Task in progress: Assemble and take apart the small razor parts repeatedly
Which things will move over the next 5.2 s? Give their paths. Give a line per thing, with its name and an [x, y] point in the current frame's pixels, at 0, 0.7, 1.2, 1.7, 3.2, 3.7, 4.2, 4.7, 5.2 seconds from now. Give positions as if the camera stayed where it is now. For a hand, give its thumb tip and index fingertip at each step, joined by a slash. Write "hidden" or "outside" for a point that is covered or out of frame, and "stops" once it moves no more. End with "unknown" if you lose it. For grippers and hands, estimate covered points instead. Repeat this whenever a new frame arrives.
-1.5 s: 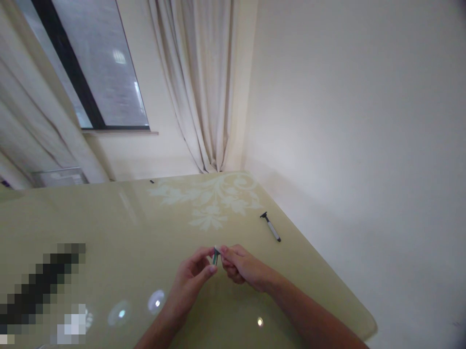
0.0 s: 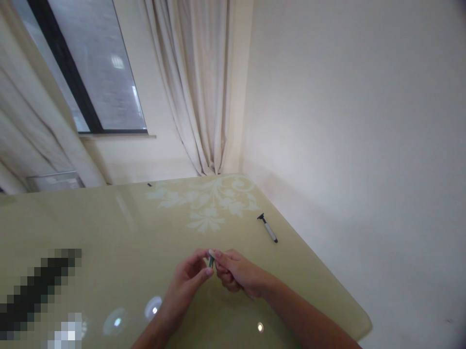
silver and black razor handle: [269, 230] [269, 230] [269, 230] [269, 230] [238, 240] [187, 245] [188, 245] [184, 244] [183, 241]
white toothbrush: [233, 278] [233, 284] [265, 231] hidden [277, 230] [277, 230] [274, 227] [197, 237] [198, 242]
green and black razor cartridge: [211, 262] [209, 262] [209, 255] [243, 239] [173, 245] [167, 248] stops
green and black razor cartridge: [261, 216] [261, 216] [261, 216] [261, 216] [230, 223] [185, 228] [186, 229] [181, 230] [180, 229]
left hand: [213, 267]/[213, 255] [211, 266]/[213, 255] [210, 259]/[208, 248] [242, 246]/[240, 233] [172, 249]/[173, 241] [169, 250]/[171, 241] [180, 243]/[179, 245] [185, 251]/[181, 260] [182, 248]/[175, 264]
right hand: [215, 248]/[227, 268] [213, 253]/[225, 271] [247, 215]/[254, 226] unknown

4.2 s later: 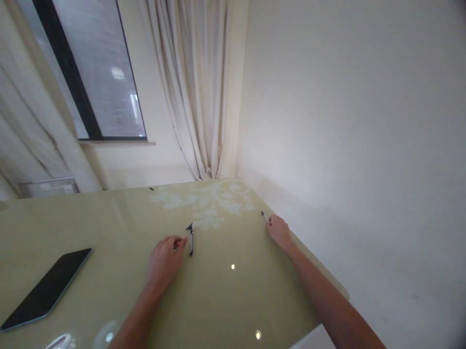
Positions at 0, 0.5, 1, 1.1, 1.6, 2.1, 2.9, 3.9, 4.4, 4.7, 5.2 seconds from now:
silver and black razor handle: [191, 241] [188, 241] [188, 238] [187, 238] [214, 242] [217, 252] [218, 245] [251, 219] [233, 229] [226, 240] [228, 245]
white toothbrush: [269, 224] [200, 234] stops
green and black razor cartridge: [175, 242] [176, 241] [176, 241] [176, 241] [176, 241] [176, 241] [176, 241] [182, 241] [184, 240] [215, 245] [213, 244]
green and black razor cartridge: [189, 227] [185, 228] [185, 227] [184, 227] [211, 225] [207, 242] [202, 245] [238, 228] [249, 222] stops
left hand: [185, 239]/[183, 242] [189, 246]/[186, 256] [187, 243]/[180, 259] [187, 244]/[181, 259] [213, 252]/[209, 263] [205, 247]/[206, 237] [201, 249]/[200, 243] [180, 242]/[178, 239] [184, 245]/[183, 239] [214, 253]/[212, 241] [211, 244]/[213, 247]
right hand: [268, 223]/[267, 222] [201, 236]/[201, 234] [212, 249]/[212, 246] [212, 249]/[211, 247] [218, 230]/[211, 243] [213, 242]/[215, 261] [218, 238]/[221, 255] [255, 203]/[248, 218] [226, 225]/[226, 237] [214, 246]/[212, 250] [215, 247]/[216, 248]

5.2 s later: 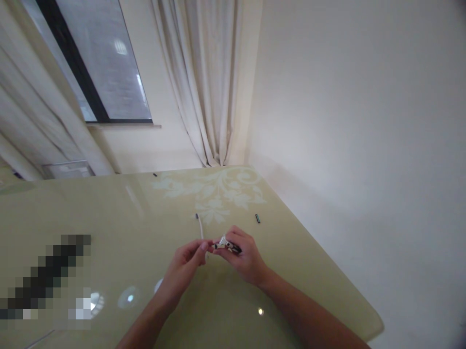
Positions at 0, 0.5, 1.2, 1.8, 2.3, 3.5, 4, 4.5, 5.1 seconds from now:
silver and black razor handle: [231, 247] [226, 243] [223, 246] [222, 246] [221, 247] [265, 215] [267, 222] stops
white toothbrush: [202, 232] [202, 232] [202, 232] [202, 232] [202, 232] [198, 236] [239, 223] [236, 228] [232, 233]
green and black razor cartridge: [212, 247] [210, 245] [208, 243] [208, 244] [207, 246] [260, 209] stops
green and black razor cartridge: [257, 218] [257, 218] [257, 218] [257, 218] [257, 218] [257, 218] [257, 218] [253, 217] [216, 243]
right hand: [215, 249]/[217, 249] [221, 244]/[221, 244] [220, 248]/[222, 250] [219, 248]/[221, 251] [216, 249]/[220, 253] [260, 210]/[266, 217] [238, 212]/[234, 225] unknown

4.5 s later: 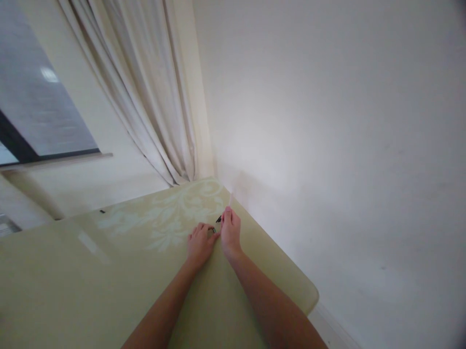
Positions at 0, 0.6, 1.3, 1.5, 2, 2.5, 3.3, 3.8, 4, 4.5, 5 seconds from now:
white toothbrush: [188, 248] [185, 255] [192, 255] [191, 253] [184, 261] [178, 267] [186, 265] [187, 264] [187, 264] [189, 264] [181, 259]
green and black razor cartridge: [213, 230] [163, 272] [170, 272] [174, 274] [172, 276] [171, 283] [173, 282] [172, 283] [172, 282] [171, 281] [166, 276]
left hand: [215, 232]/[214, 230] [172, 278]/[165, 268] [170, 273]/[173, 273] [174, 276]/[176, 273] [177, 277]/[183, 260] [179, 286]/[182, 273] [180, 291]/[178, 275] [180, 290]/[180, 271] [181, 288]/[181, 269] [180, 287]/[180, 268] [175, 280]/[174, 265]

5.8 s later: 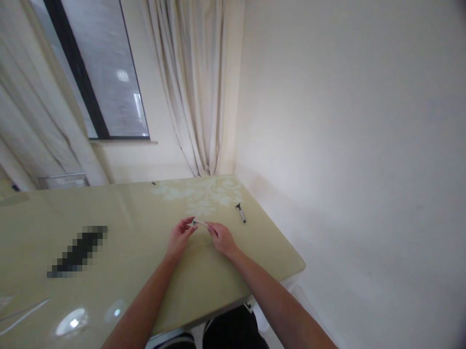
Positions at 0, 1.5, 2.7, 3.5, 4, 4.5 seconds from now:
white toothbrush: [207, 226] [210, 226] [208, 229] [208, 230] [241, 202] [252, 211]
green and black razor cartridge: [194, 223] [198, 227] [197, 226] [197, 227] [201, 224] [232, 214]
left hand: [198, 225]/[194, 219] [200, 229]/[199, 221] [200, 228]/[200, 222] [202, 228]/[201, 222] [205, 227]/[201, 220] [234, 219]/[232, 212]
right hand: [208, 226]/[203, 223] [211, 229]/[206, 232] [211, 230]/[206, 233] [211, 230]/[208, 232] [241, 202]/[237, 206] [255, 212]/[252, 214]

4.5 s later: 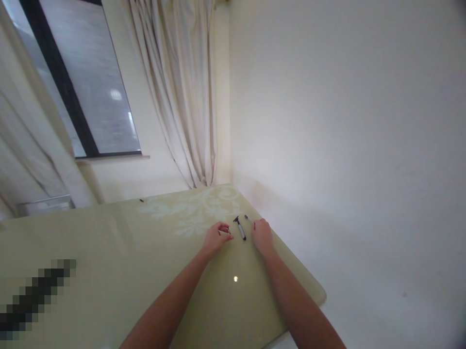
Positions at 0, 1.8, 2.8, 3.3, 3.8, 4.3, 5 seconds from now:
silver and black razor handle: [241, 230] [241, 230] [162, 247] [189, 240] [207, 253] [206, 261] [253, 223]
white toothbrush: [252, 224] [255, 228] [177, 240] stops
green and black razor cartridge: [236, 219] [236, 219] [159, 236] [188, 223] [198, 247] [194, 257] [242, 228]
green and black razor cartridge: [229, 231] [146, 251] stops
left hand: [232, 236]/[229, 228] [147, 254]/[147, 248] [169, 249]/[163, 261] [190, 248]/[189, 258] [195, 254]/[197, 240] [196, 264]/[198, 250] [244, 230]/[242, 224]
right hand: [256, 225]/[252, 227] [172, 240]/[179, 237] [177, 245]/[178, 240] [203, 239]/[203, 246] [202, 249]/[200, 262] [201, 255]/[208, 272] [260, 207]/[252, 223]

